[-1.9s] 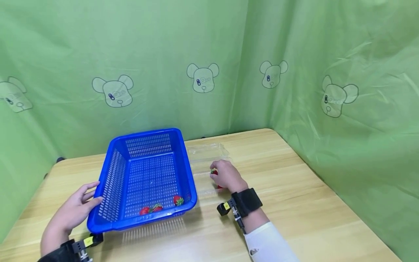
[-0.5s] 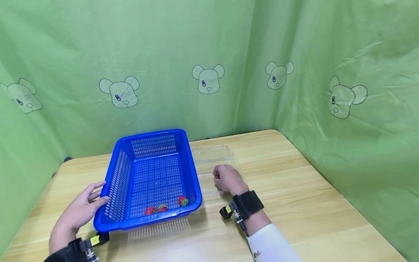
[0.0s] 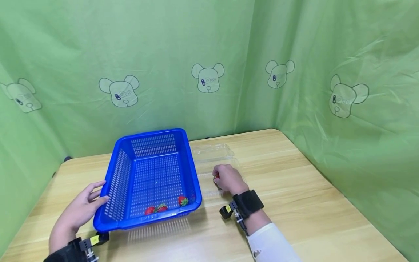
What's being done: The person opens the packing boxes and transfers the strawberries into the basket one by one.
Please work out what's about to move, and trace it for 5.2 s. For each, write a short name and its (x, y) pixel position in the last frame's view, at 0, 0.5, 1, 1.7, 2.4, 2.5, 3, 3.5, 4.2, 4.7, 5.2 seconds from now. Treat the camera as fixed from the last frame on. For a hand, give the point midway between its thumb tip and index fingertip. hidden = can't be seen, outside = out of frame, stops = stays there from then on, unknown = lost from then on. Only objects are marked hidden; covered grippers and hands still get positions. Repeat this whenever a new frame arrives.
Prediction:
right hand: (225, 178) (224, 177) (224, 178) (224, 179) (223, 177) (223, 177) (223, 174) (223, 172) (221, 171) stops

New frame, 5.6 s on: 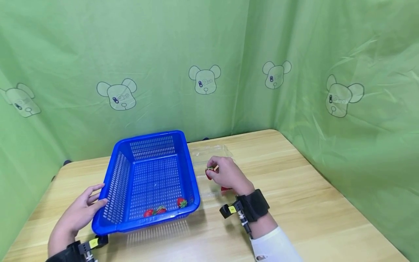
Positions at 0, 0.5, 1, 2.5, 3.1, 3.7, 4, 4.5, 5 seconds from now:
red strawberry: (210, 172) (209, 171) (208, 169) (205, 167) (203, 167) (200, 168) (199, 169) (197, 170) (193, 172)
right hand: (217, 170) (216, 168) (216, 166) (214, 164) (212, 164) (210, 166) (209, 167) (206, 168) (203, 170)

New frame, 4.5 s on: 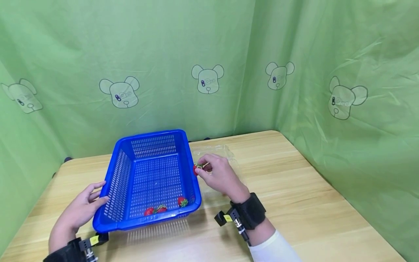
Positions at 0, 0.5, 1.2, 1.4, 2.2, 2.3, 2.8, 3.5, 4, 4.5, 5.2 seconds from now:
red strawberry: (198, 170) (194, 171) (190, 173) (188, 174) (185, 178) (185, 179) (183, 181) (183, 182) (183, 182) (173, 185) (173, 185)
right hand: (207, 167) (204, 169) (200, 173) (198, 174) (194, 179) (194, 179) (192, 182) (192, 183) (192, 182) (194, 180) (201, 175)

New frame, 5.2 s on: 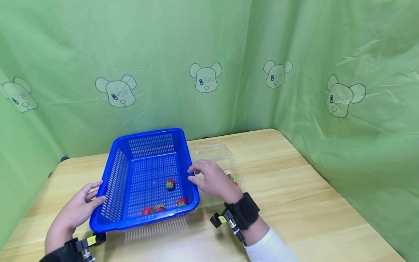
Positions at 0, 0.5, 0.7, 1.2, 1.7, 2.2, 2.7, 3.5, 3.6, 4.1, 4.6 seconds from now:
pair of red strawberries: (230, 187) (230, 187) (230, 187) (230, 187) (230, 187) (230, 187) (224, 187) (216, 188) stops
right hand: (199, 174) (210, 168) (214, 168) (221, 171) (227, 171) (229, 179) (225, 182) (225, 185) (225, 184) (223, 186) (223, 188)

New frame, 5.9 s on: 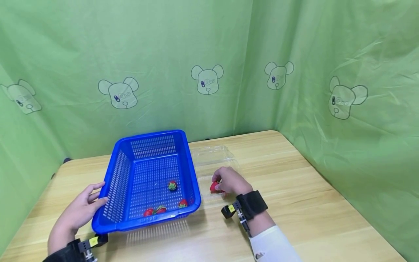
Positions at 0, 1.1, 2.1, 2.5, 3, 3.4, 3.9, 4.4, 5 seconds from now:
pair of red strawberries: (216, 188) (215, 185) (214, 184) (213, 183) (213, 181) (213, 180) (213, 179) (212, 178) (211, 176)
right hand: (224, 186) (223, 183) (221, 181) (221, 179) (220, 178) (221, 177) (220, 176) stops

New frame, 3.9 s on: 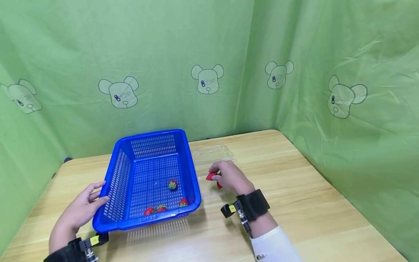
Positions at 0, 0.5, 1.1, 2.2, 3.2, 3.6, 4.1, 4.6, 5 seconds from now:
pair of red strawberries: (213, 178) (213, 177) (211, 175) (210, 173) (209, 172) (207, 171) (205, 172) (201, 171) (198, 172)
right hand: (220, 175) (220, 174) (219, 172) (218, 171) (217, 169) (215, 169) (213, 169) (209, 168) (207, 169)

